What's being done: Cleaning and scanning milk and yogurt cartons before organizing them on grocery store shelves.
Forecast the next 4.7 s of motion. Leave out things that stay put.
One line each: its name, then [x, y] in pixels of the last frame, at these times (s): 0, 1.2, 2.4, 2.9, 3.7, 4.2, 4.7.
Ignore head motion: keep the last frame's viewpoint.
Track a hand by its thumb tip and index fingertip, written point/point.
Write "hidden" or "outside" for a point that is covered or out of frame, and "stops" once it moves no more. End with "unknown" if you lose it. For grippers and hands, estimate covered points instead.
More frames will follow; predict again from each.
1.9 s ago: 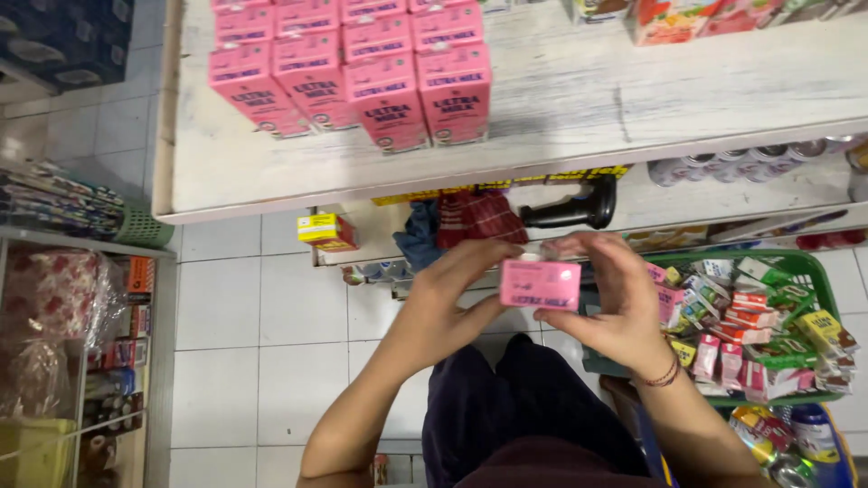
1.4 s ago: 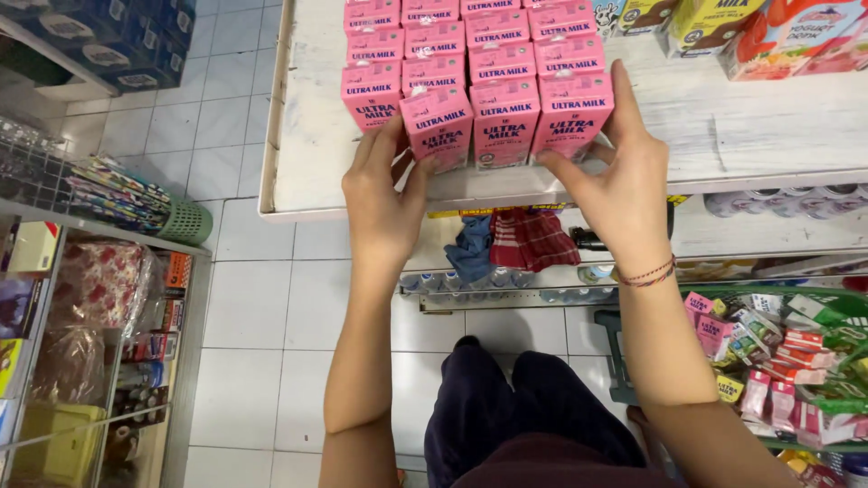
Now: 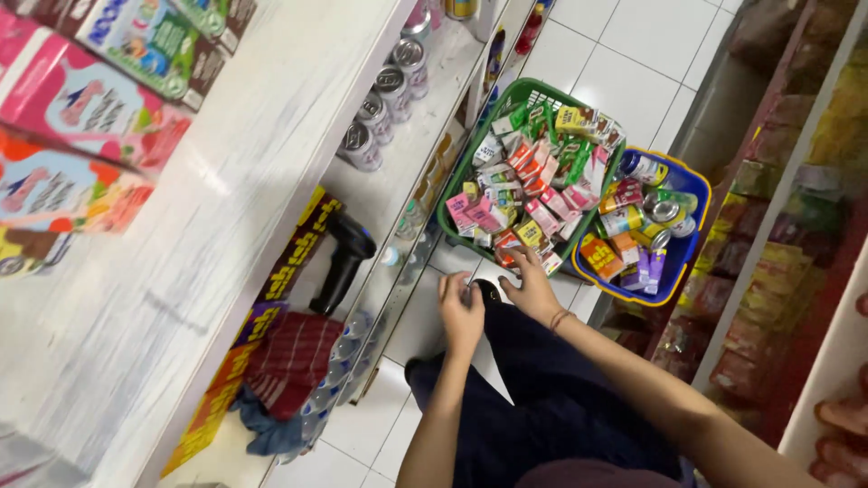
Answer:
pink Ultra Milk carton: [487, 214] [518, 220] outside outside hidden hidden hidden
pink Ultra Milk carton: [461, 210] [461, 210] [461, 210] [461, 210] [461, 210] [443, 225] [449, 227]
left hand: [473, 286]/[467, 275] [516, 227]/[489, 198] outside outside [231, 487]/outside [453, 253]/[438, 239] [455, 233]/[444, 228]
right hand: [498, 283]/[496, 249] [529, 218]/[517, 221] outside outside [332, 408]/[301, 400] [487, 257]/[480, 239] [468, 248]/[466, 235]

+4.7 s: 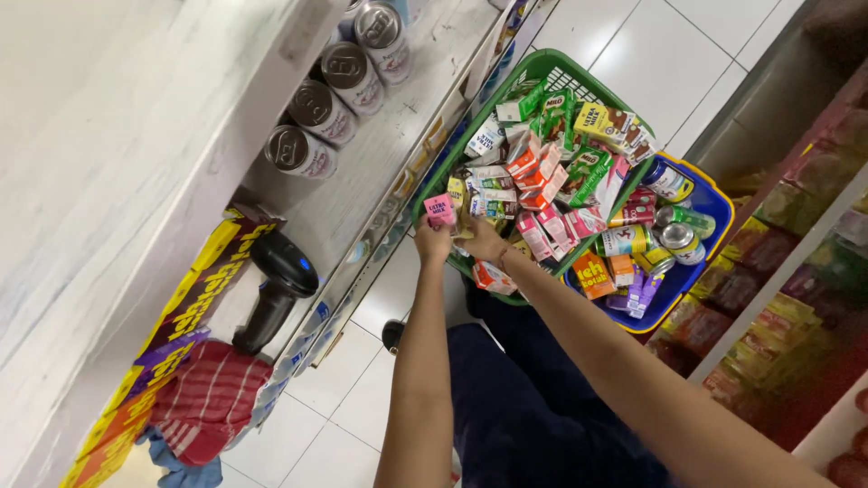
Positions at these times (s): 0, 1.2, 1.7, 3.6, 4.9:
pink Ultra Milk carton: [439, 211] [343, 385] outside hidden hidden
left hand: [445, 221]/[434, 214] [314, 464]/[287, 421] outside unknown
right hand: [456, 243]/[455, 227] [348, 427]/[319, 373] outside outside [558, 246]/[567, 235]

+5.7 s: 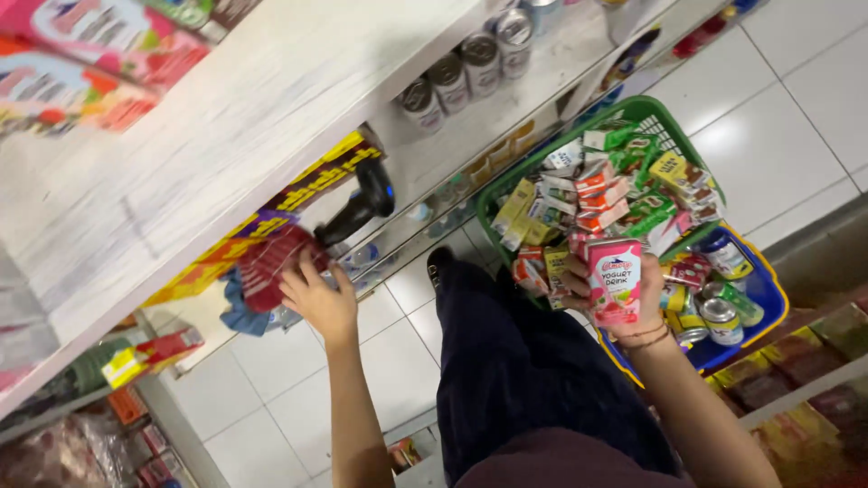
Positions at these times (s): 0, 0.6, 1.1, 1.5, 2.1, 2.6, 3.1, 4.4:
pink yogurt drink carton: [616, 282] [514, 289] [470, 294] [475, 281] [483, 261] [508, 253] [511, 304] [532, 236]
blue cloth: [244, 306] [218, 272] [239, 331] [377, 311] [367, 357] [407, 374] [436, 349] [464, 313]
left hand: [338, 261]/[308, 244] [248, 286]/[233, 272] [244, 328]/[233, 312] [452, 309]/[427, 265] [444, 343]/[398, 298] [460, 364]/[410, 334] [486, 339]/[439, 309] [538, 342]/[523, 292]
right hand: [644, 255]/[576, 250] [535, 255]/[473, 266] [478, 260]/[435, 269] [476, 261]/[452, 228] [522, 226]/[469, 192] [553, 231]/[483, 174] [504, 310]/[479, 285] [502, 314]/[494, 261]

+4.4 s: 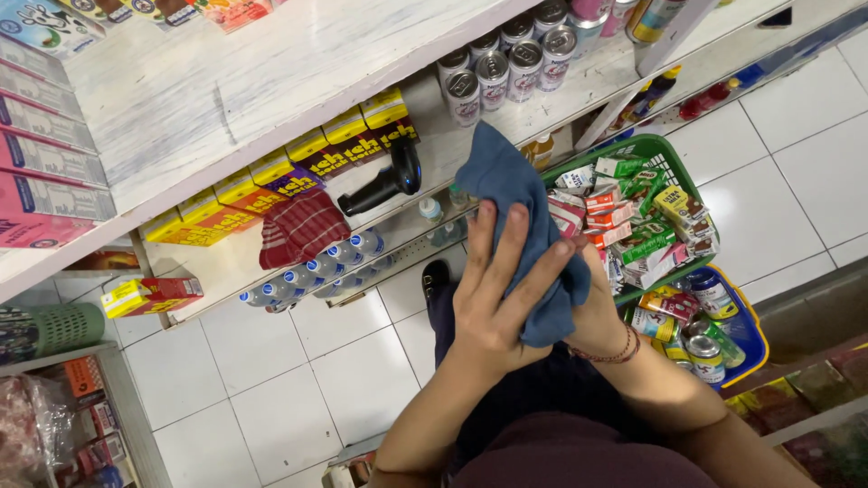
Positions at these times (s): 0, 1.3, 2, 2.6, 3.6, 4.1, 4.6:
pink yogurt drink carton: [566, 217] [548, 243] [590, 222] [518, 248] [319, 233] [328, 239] [336, 244]
blue cloth: [526, 230] [463, 259] [453, 146] [435, 170] stops
red checked cloth: [302, 226] [302, 226] [302, 226] [285, 224] [222, 278] [161, 289] [197, 285]
left hand: [568, 299]/[564, 246] [515, 294]/[462, 237] [487, 162]/[450, 138] [338, 225]/[295, 196] [323, 332]/[298, 303] [279, 335]/[238, 281] [305, 343]/[251, 287]
right hand: [529, 285]/[526, 239] [528, 290]/[542, 189] [575, 234]/[585, 197] [522, 244]/[501, 217] [314, 240]/[308, 191] [322, 330]/[291, 267] [325, 278]/[327, 232]

